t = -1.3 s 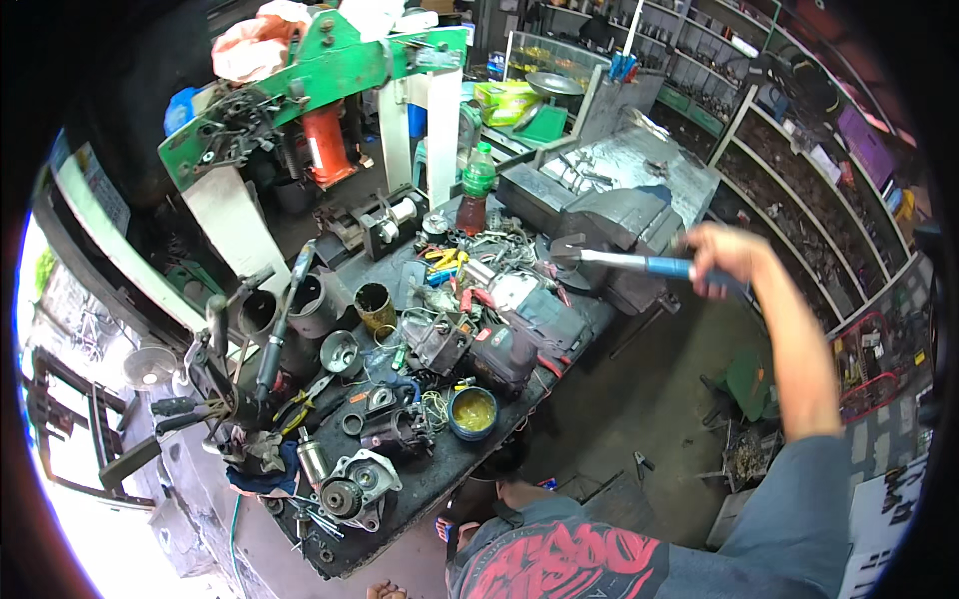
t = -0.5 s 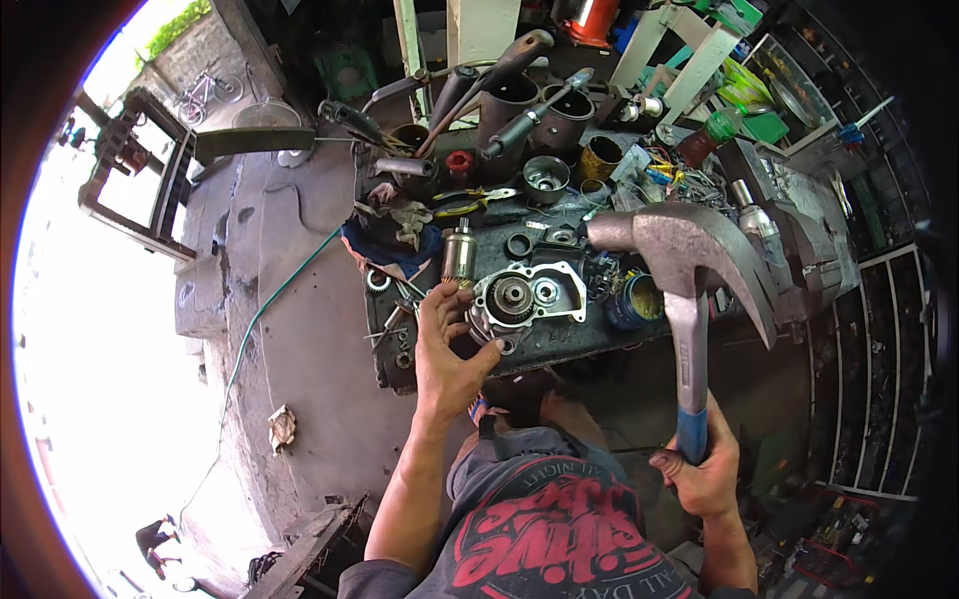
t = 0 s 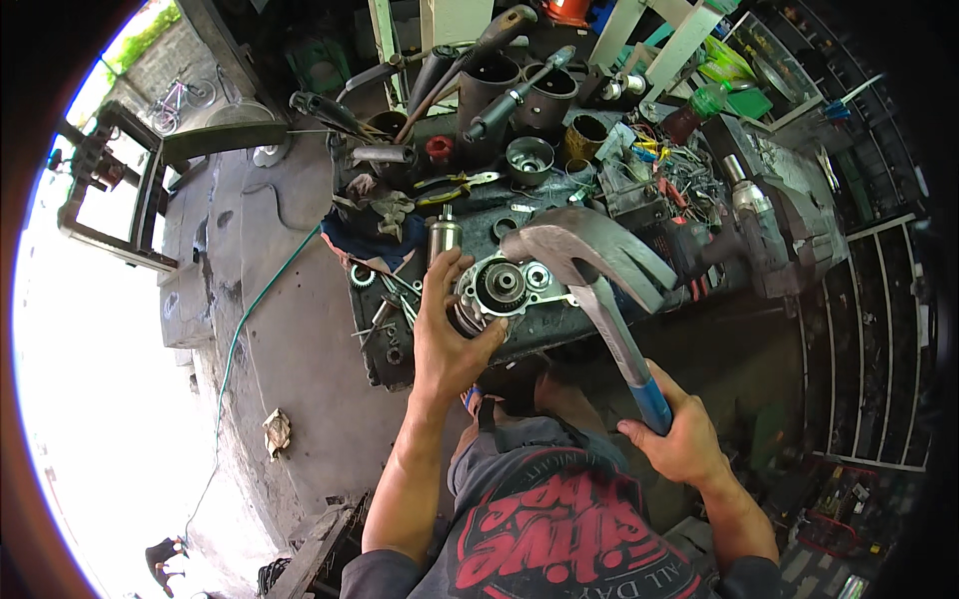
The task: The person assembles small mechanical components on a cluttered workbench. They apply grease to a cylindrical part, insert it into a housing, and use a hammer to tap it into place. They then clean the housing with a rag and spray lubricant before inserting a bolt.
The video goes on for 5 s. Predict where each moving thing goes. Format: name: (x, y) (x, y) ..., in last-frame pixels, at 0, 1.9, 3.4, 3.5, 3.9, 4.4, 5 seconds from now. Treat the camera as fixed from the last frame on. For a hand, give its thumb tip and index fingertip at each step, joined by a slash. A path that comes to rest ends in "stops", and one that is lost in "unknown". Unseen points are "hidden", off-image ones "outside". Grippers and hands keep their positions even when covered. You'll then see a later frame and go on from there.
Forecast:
left hand: (503, 327)/(455, 252) (406, 349)/(399, 336) (415, 362)/(412, 355) (417, 362)/(413, 354) (424, 354)/(419, 347) (493, 302)/(488, 283) (477, 305)/(472, 261)
right hand: (620, 430)/(631, 364) (836, 275)/(846, 273) (662, 316)/(677, 270) (658, 319)/(673, 273) (638, 337)/(656, 287) (615, 352)/(639, 296) (530, 340)/(532, 272)

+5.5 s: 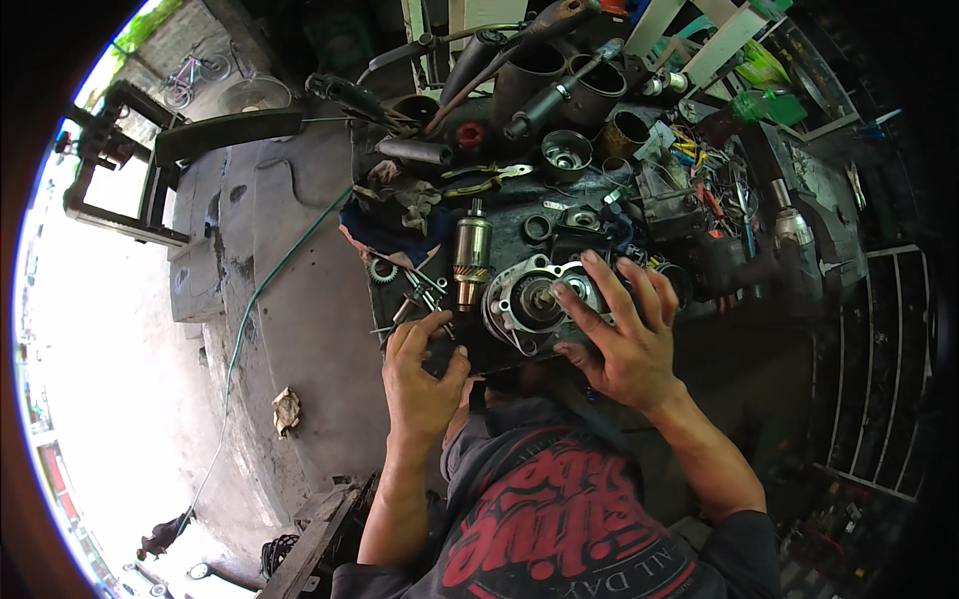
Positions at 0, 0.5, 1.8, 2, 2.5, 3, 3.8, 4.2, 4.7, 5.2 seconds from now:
grey and blue rag: (402, 207) (402, 207) (402, 207) (402, 207) (402, 207) (374, 177) (247, 365) (308, 399) (306, 346) (398, 218)
small steel ring gear: (384, 270) (384, 270) (384, 270) (384, 270) (384, 270) (384, 270) (384, 270) (394, 266) (361, 298) (705, 319)
left hand: (458, 351)/(447, 314) (475, 357)/(468, 323) (647, 326)/(635, 266) (645, 327)/(629, 267) (631, 406)/(625, 355) (369, 191)/(354, 190) (227, 346)/(245, 338) (279, 392)/(282, 377) (270, 336)/(283, 321) (380, 223)/(367, 207)
right hand: (556, 342)/(556, 289) (586, 359)/(584, 321) (677, 355)/(669, 299) (680, 355)/(673, 307) (728, 350)/(712, 312) (576, 364)/(553, 294) (342, 405)/(317, 399) (392, 280)/(409, 251) (373, 315)/(374, 301) (697, 326)/(705, 305)

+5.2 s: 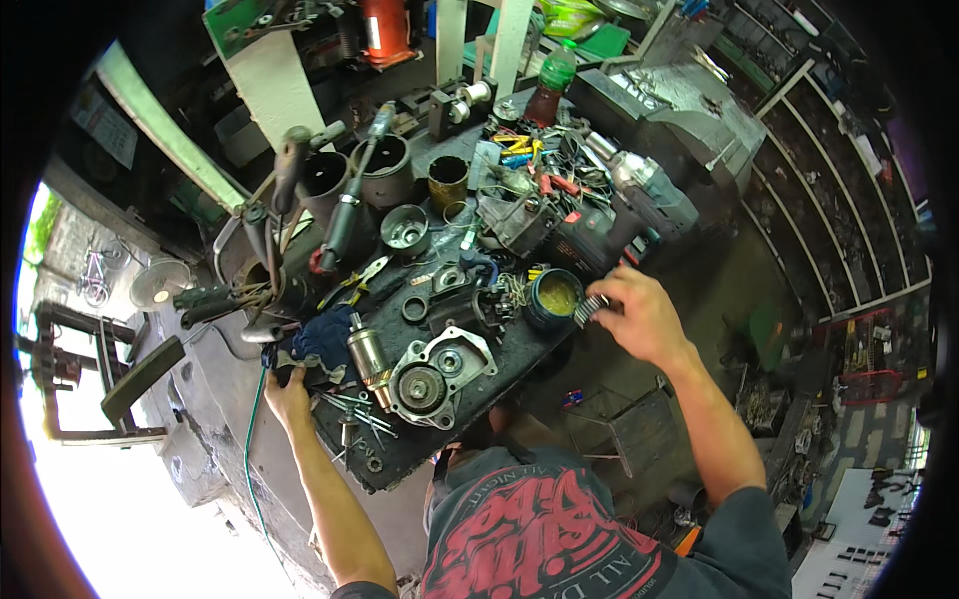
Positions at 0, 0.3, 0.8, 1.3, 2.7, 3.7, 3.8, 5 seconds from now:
grey and blue rag: (307, 356) (303, 384) stops
small steel ring gear: (590, 310) (570, 301) (546, 291) (500, 346) (450, 359) stops
small roller bearing cage: (373, 464) (373, 464) (373, 464) (373, 464) (373, 464) (446, 445) (462, 419) (454, 350)
left hand: (298, 366)/(282, 357) (279, 409)/(263, 408) (298, 456)/(289, 451) (303, 447)/(294, 440) (320, 446)/(310, 438) (450, 468)/(436, 432) (467, 442)/(447, 400) (369, 439)/(340, 418)
right hand: (592, 317)/(588, 294) (558, 297)/(554, 295) (561, 302)/(561, 292) (513, 345)/(509, 322) (501, 355)/(490, 337) (449, 447)/(451, 433) (463, 419)/(465, 408) (464, 345)/(452, 335)

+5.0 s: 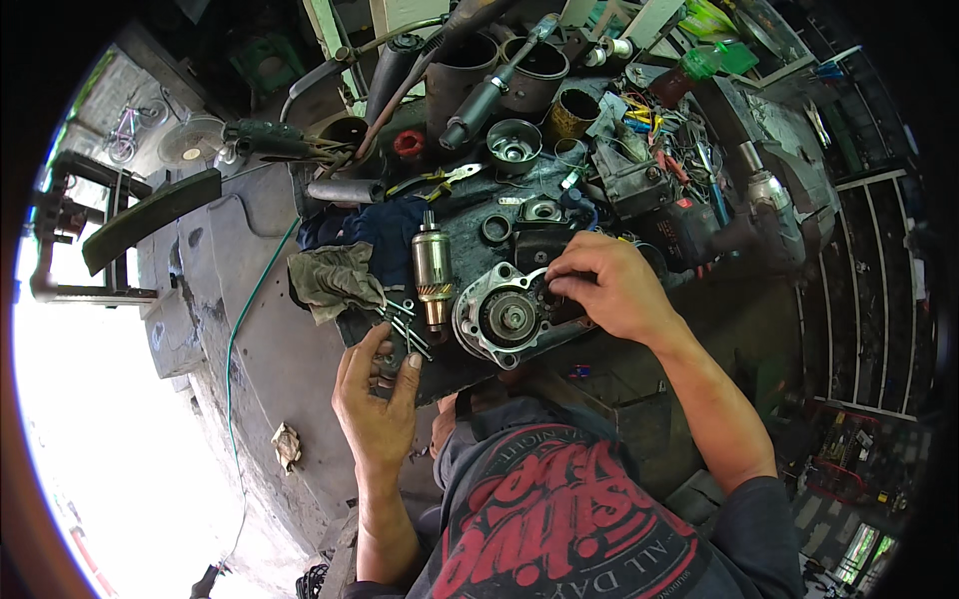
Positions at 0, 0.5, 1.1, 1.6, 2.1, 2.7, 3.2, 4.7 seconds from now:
grey and blue rag: (339, 276) (339, 276) (339, 276) (339, 276) (339, 276) (335, 274) (286, 309) (364, 241)
left hand: (416, 357)/(387, 324) (375, 355)/(356, 329) (389, 364)/(368, 343) (383, 356)/(364, 332) (381, 351)/(363, 326) (330, 268)/(288, 256) (266, 295)/(272, 273) (425, 526)/(413, 533)
right hand: (559, 285)/(551, 271) (674, 306)/(658, 272) (647, 323)/(620, 283) (585, 354)/(555, 288) (579, 351)/(545, 290) (582, 352)/(560, 301) (477, 390)/(444, 333) (671, 59)/(683, 56)

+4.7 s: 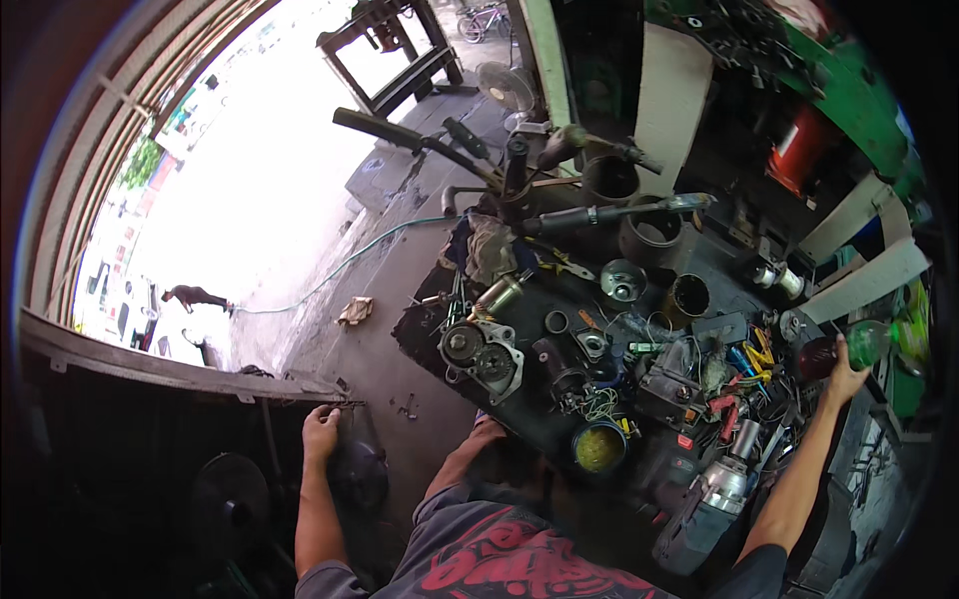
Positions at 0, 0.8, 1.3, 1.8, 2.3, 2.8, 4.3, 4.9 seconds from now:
grey and blue rag: (487, 249) (487, 249) (487, 249) (487, 249) (487, 249) (487, 249) (495, 248) (379, 237)
green plastic oil bottle: (847, 350) (564, 469) (569, 454) (539, 431) (561, 432) (840, 407) (835, 352) (835, 352)
left hand: (338, 409)/(330, 406) (380, 331)/(384, 327) (389, 364)/(394, 361) (391, 358)/(396, 356) (405, 359)/(409, 357) (422, 393)/(426, 393) (488, 246)/(480, 234) (391, 233)/(420, 229)
right hand: (843, 336)/(859, 344) (545, 501)/(586, 442) (565, 482)/(578, 437) (544, 455)/(546, 401) (545, 459)/(569, 400) (732, 540)/(843, 382) (832, 562)/(876, 522) (389, 285)/(399, 251)

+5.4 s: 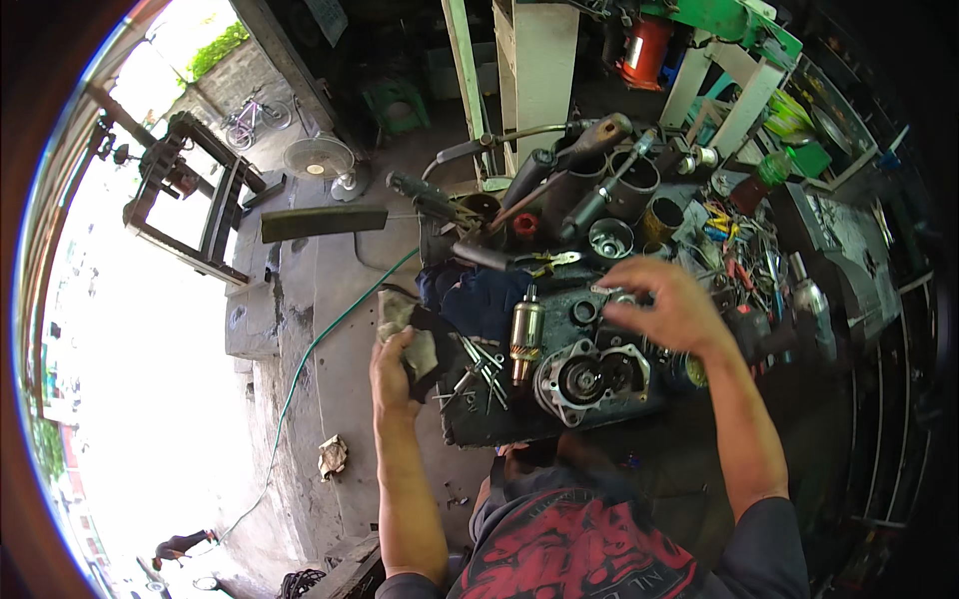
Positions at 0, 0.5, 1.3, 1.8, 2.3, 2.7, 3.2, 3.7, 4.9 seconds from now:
grey and blue rag: (408, 335) (574, 371) (420, 337) (681, 355) (722, 399) (703, 477) (667, 492) (598, 490) (636, 449)
grey metal housing cover: (699, 271) (696, 259) (712, 270) (747, 411) (723, 414) (716, 427) (684, 420) (668, 444) (631, 478)
left hand: (405, 328)/(409, 317) (507, 362)/(566, 364) (403, 338)/(412, 312) (700, 388)/(664, 346) (736, 436)/(715, 411) (699, 494)/(693, 451) (639, 505)/(662, 452) (600, 470)/(608, 435) (600, 445)/(636, 435)
right hand: (601, 313)/(598, 288) (689, 246)/(701, 241) (743, 257)/(755, 228) (744, 428)/(757, 399) (749, 401)/(754, 372) (724, 418)/(718, 412) (691, 401)/(687, 401) (708, 440)/(716, 426) (660, 505)/(668, 485)

